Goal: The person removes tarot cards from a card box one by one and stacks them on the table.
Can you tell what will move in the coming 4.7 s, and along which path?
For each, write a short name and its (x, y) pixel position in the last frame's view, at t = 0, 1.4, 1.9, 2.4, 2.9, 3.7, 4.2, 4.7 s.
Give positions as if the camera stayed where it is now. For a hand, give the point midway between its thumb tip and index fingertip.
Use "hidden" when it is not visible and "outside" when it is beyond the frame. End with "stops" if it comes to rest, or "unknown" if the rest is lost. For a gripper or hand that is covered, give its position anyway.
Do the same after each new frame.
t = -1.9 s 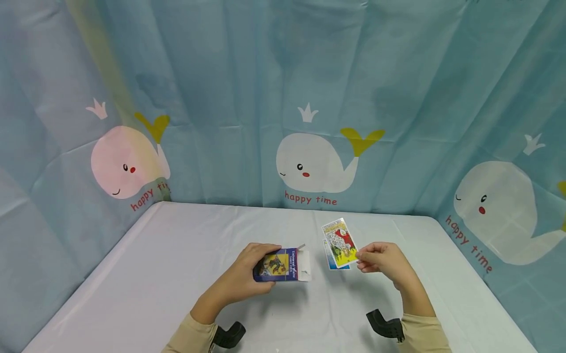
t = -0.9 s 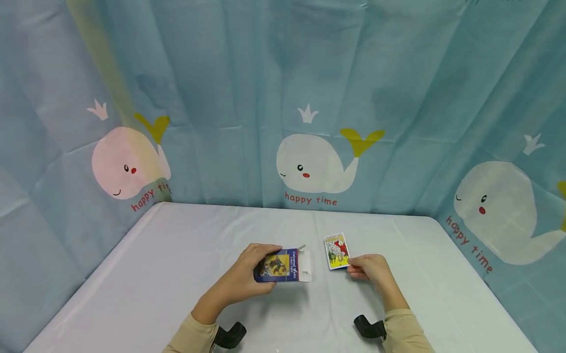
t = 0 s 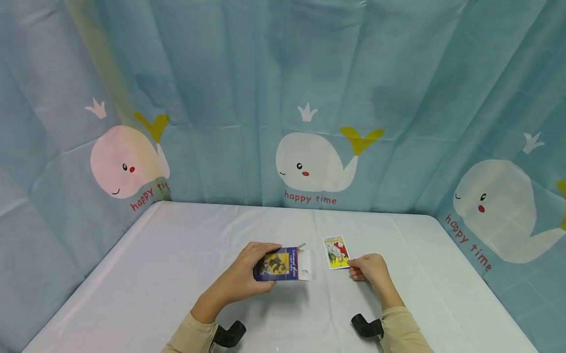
right hand: (346, 267) (346, 269) (346, 269) (347, 259) (337, 254) (321, 262) (310, 266) (305, 268)

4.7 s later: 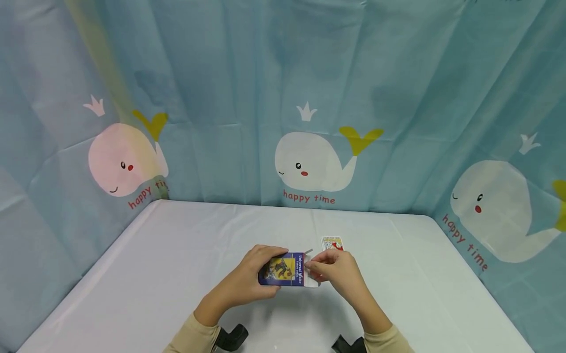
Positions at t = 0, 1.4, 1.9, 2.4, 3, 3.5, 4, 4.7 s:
blue and white tarot card: hidden (312, 269) (318, 268) (324, 269) (331, 258) (337, 249) stops
right hand: (304, 267) (315, 262) (330, 258) (339, 260) (348, 257) (354, 255) (350, 253) (344, 259)

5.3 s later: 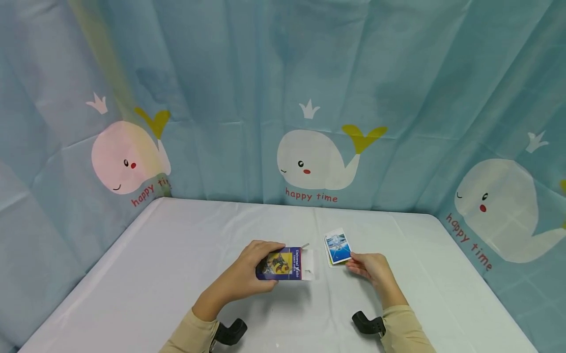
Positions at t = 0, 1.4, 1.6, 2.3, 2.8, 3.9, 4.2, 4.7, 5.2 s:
right hand: (346, 258) (347, 267) (348, 267) (348, 268) (344, 254) (311, 261) (310, 260) (306, 262) (305, 260)

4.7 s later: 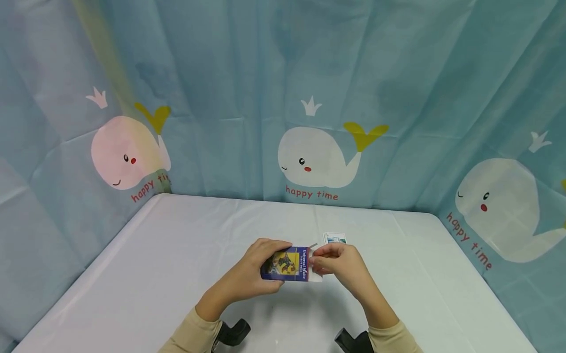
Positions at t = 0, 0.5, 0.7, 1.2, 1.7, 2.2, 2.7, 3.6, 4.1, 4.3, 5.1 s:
purple tarot card box: (287, 264) (285, 262) (286, 262) (284, 262) (282, 261) (279, 259) (276, 257) stops
tarot card with figure carrying bundled wands: hidden (311, 263) (312, 263) (315, 264) (319, 264) (323, 263) (322, 264) (325, 272) (336, 262) (341, 247) (341, 239)
left hand: (283, 266) (282, 265) (281, 264) (279, 265) (277, 264) (275, 261) (272, 259) stops
right hand: (306, 259) (305, 258) (309, 257) (317, 255) (329, 253) (336, 255) (339, 261) (344, 277) (358, 271) (358, 263) (348, 256)

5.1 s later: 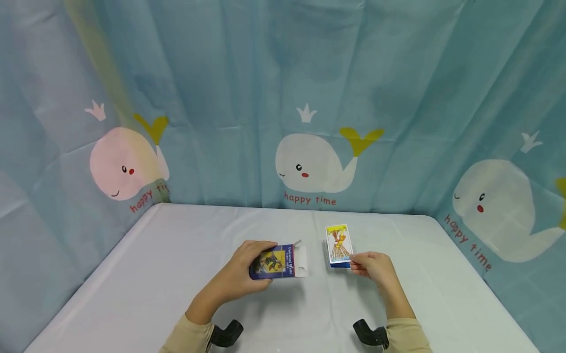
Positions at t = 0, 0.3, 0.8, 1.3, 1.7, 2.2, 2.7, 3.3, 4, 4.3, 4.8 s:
purple tarot card box: (273, 262) (274, 263) (275, 262) (277, 264) (277, 264) (278, 264) (278, 264) (277, 263) (277, 265) (281, 268) (285, 272)
left hand: (269, 264) (271, 266) (270, 265) (273, 266) (273, 266) (274, 267) (273, 266) (273, 266) (273, 267) (277, 270) (283, 275)
right hand: (347, 260) (349, 264) (347, 264) (347, 267) (346, 269) (346, 271) (346, 271) (348, 269) (323, 256) (311, 260) (305, 265)

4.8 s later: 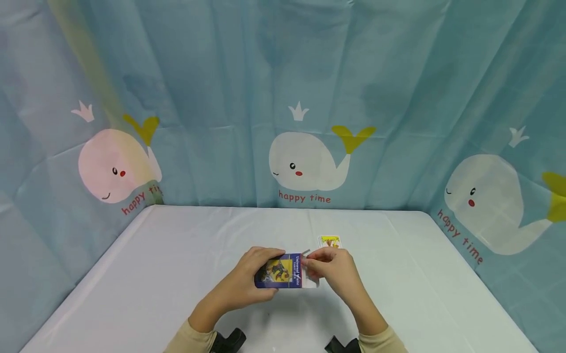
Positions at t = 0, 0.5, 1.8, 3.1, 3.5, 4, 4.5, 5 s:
purple tarot card box: (279, 271) (280, 271) (275, 267) (271, 262) stops
tarot card with parallel wands: hidden hidden (312, 269) (333, 241) (337, 234) (334, 241) (333, 247) (333, 249)
left hand: (277, 274) (276, 275) (271, 270) (265, 265) stops
right hand: (299, 264) (300, 264) (321, 259) (348, 247) (345, 251) (342, 257) (341, 263) (343, 265)

